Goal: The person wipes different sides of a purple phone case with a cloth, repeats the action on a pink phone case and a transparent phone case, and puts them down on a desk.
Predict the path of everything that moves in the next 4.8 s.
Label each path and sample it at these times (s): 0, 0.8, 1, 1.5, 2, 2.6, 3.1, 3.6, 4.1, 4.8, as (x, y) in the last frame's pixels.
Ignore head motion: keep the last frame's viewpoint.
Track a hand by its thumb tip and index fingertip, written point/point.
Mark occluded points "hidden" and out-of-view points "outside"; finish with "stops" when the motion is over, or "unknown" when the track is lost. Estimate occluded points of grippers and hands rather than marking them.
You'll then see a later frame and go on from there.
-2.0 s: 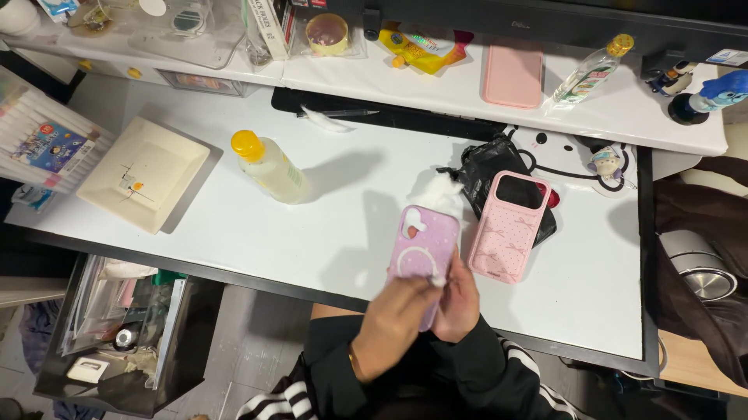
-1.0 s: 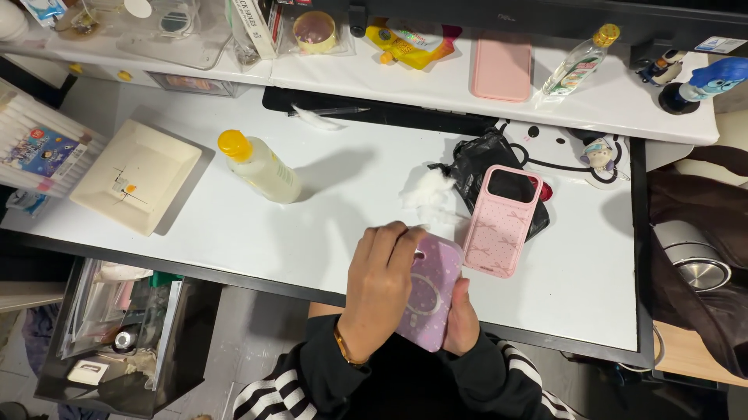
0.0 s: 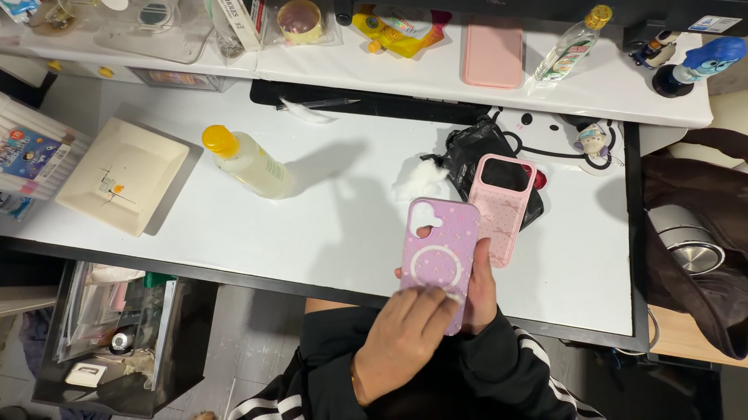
purple phone case with white ring: (437, 265) (444, 262) (448, 257) (452, 259) (461, 249) (445, 253) (443, 262) (442, 266) (457, 263) (453, 273)
small white cotton wipe: (452, 297) (467, 275) (462, 288) (442, 248) (468, 305) (479, 297) (473, 312) (462, 279) (410, 311) (450, 242)
left hand: (441, 319)/(452, 294) (450, 303)/(464, 278) (445, 307)/(461, 285) (424, 273)/(438, 250) (454, 323)/(469, 304) (454, 315)/(476, 296) (456, 327)/(473, 310) (443, 300)/(458, 278) (406, 301)/(424, 293) (438, 260)/(447, 237)
right hand: (492, 242)/(424, 235) (513, 241)/(439, 223) (514, 241)/(441, 221) (515, 238)/(447, 216) (524, 226)/(450, 213) (503, 235)/(439, 225) (501, 235)/(434, 229) (500, 238)/(435, 227) (519, 234)/(441, 230) (513, 264)/(457, 231)

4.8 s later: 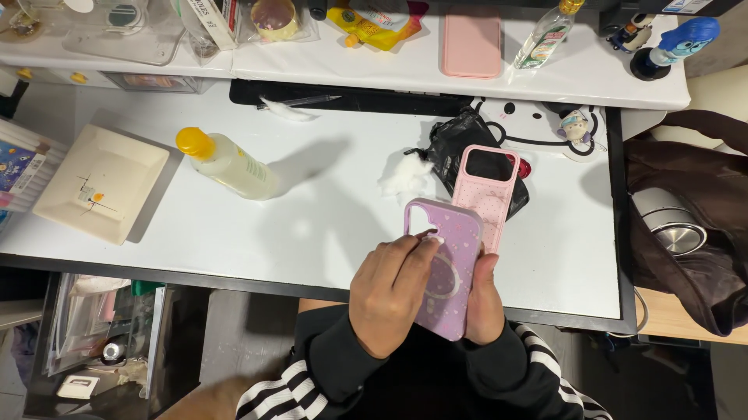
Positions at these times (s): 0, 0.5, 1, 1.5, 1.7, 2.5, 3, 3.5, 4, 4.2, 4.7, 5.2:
purple phone case with white ring: (442, 268) (453, 257) (446, 262) (447, 267) (447, 267) (445, 274) (443, 275) (429, 276) (421, 285) (421, 284) (425, 284) (414, 284)
small white cotton wipe: (435, 238) (430, 259) (440, 229) (425, 250) (442, 236) (432, 212) (406, 195) (381, 179) (418, 228) (421, 226) (379, 195) (403, 207)
left hand: (424, 256)/(431, 234) (417, 263)/(422, 254) (430, 251)/(435, 226) (418, 259)/(423, 250) (427, 258)/(435, 236) (416, 226)/(423, 203) (425, 247)/(437, 226) (369, 191)/(375, 179) (404, 238)/(412, 220) (411, 235)/(412, 222) (383, 193)/(380, 189) (399, 204)/(393, 198)
right hand: (499, 256)/(444, 226) (515, 245)/(464, 217) (499, 252)/(445, 221) (510, 242)/(442, 227) (507, 247)/(442, 226) (509, 245)/(433, 236) (495, 252)/(444, 228) (481, 242)/(419, 233) (473, 251)/(413, 237) (469, 259)/(424, 228) (474, 250)/(416, 240) (455, 250)/(417, 230)

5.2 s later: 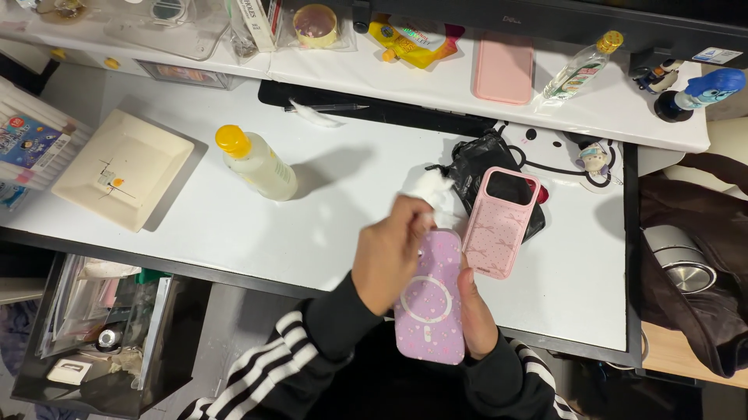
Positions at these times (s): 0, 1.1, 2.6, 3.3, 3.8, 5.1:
purple phone case with white ring: (428, 297) (440, 279) (460, 289) (463, 257) (458, 259) (415, 240)
small white cotton wipe: (428, 220) (451, 236) (435, 221) (444, 238) (460, 228) (427, 296)
left hand: (425, 218)/(419, 211) (424, 243)/(438, 220) (421, 220)/(423, 210) (416, 264)/(433, 240) (430, 262)/(447, 238) (412, 300)/(425, 288)
right hand: (473, 268)/(434, 244) (488, 245)/(448, 219) (524, 260)/(458, 224) (519, 227)/(461, 198) (510, 221)/(449, 198) (441, 210)/(422, 188)

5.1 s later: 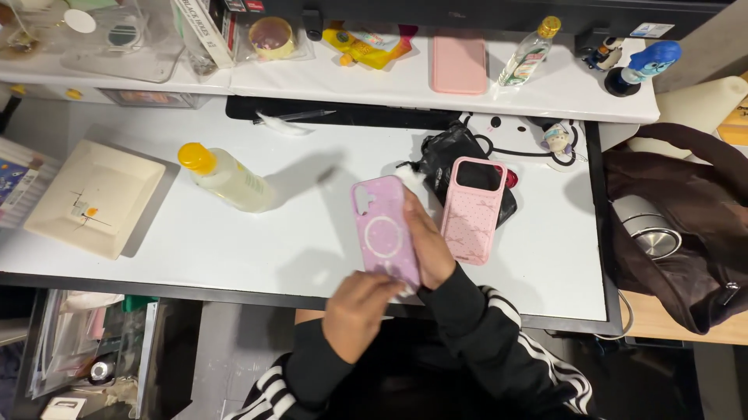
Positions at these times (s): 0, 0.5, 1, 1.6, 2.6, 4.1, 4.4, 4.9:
purple phone case with white ring: (385, 234) (357, 224) stops
pink phone case with bow pattern: (473, 210) (467, 208) (436, 247) (432, 250) (416, 266) (423, 254) (433, 252) (434, 246)
small white cotton wipe: (403, 288) (367, 269) (414, 263) hidden (411, 222) hidden (452, 301) (429, 239)
left hand: (389, 294)/(400, 281) (362, 266)/(370, 258) (415, 273)/(418, 254) (435, 275)/(442, 245) (393, 230)/(403, 214) (429, 299)/(445, 274) (447, 322)/(460, 304) (411, 266)/(423, 244)
right hand: (410, 203)/(391, 184) (462, 228)/(504, 193) (475, 241)/(457, 218) (482, 259)/(443, 216) (438, 284)/(421, 225) (473, 230)/(443, 198) (481, 227)/(452, 194) (482, 221)/(455, 189)

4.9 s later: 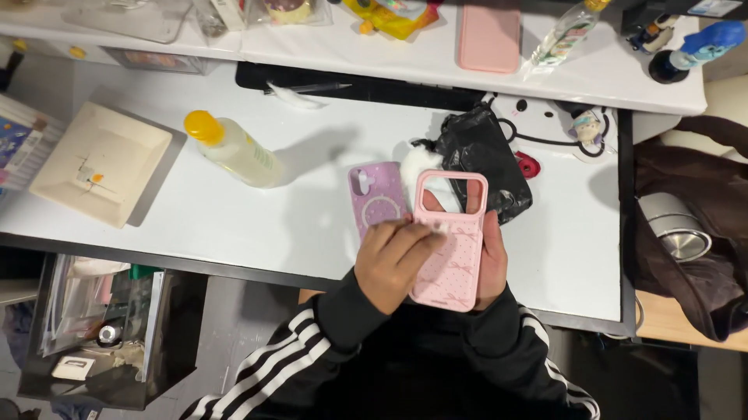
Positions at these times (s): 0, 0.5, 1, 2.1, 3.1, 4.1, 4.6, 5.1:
purple phone case with white ring: (378, 204) (378, 204) (378, 204) (402, 259) (477, 229) (451, 220) (327, 209) (295, 146)
pink phone case with bow pattern: (448, 240) (549, 218) (532, 231) stops
small white cotton wipe: (442, 232) (398, 244) (363, 233) (392, 236) (372, 266) (418, 281) (324, 238) (285, 196)
left hand: (421, 259)/(435, 237) (390, 258)/(396, 247) (360, 244)/(364, 235) (374, 255)/(385, 238) (365, 272)/(377, 260) (406, 297)/(416, 281) (317, 255)/(320, 238) (279, 217)/(282, 198)
right hand: (497, 215)/(470, 180) (557, 218)/(573, 189) (437, 250)/(429, 222) (434, 276)/(433, 237) (489, 268)/(502, 204) (468, 261)/(475, 200) (389, 195)/(363, 171) (372, 118)/(331, 98)

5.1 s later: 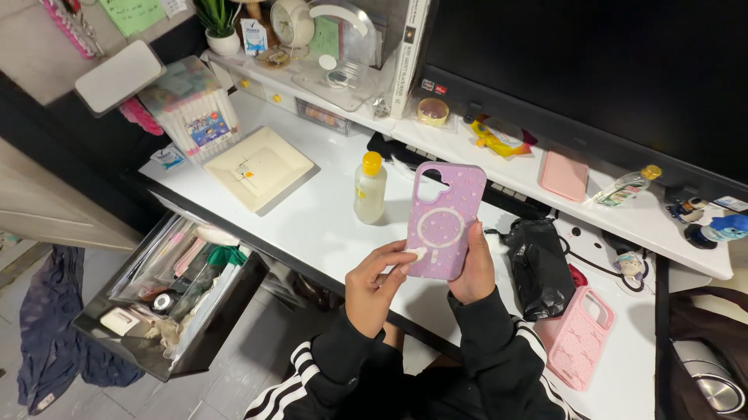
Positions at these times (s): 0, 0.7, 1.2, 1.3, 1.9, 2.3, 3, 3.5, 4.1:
purple phone case with white ring: (444, 222) (562, 165) (567, 179) (554, 187) (542, 221) (510, 248) (494, 267) (485, 291) (486, 289)
small white cotton wipe: (415, 253) (431, 214) (441, 223) (450, 218) (539, 260) (546, 224) (557, 302) (515, 226) (513, 291)
left hand: (405, 266)/(412, 254) (422, 228)/(426, 216) (435, 236)/(433, 212) (446, 235)/(448, 207) (509, 280)/(537, 265) (505, 255)/(538, 228) (515, 310)/(549, 298) (487, 267)/(512, 251) (490, 312)/(514, 294)
right hand: (481, 225)/(453, 208) (545, 203)/(557, 169) (560, 219)/(576, 180) (556, 232)/(571, 190) (549, 270)/(560, 223) (525, 294)/(530, 248) (520, 314)/(520, 268) (502, 334)/(506, 287) (497, 330)/(505, 292)

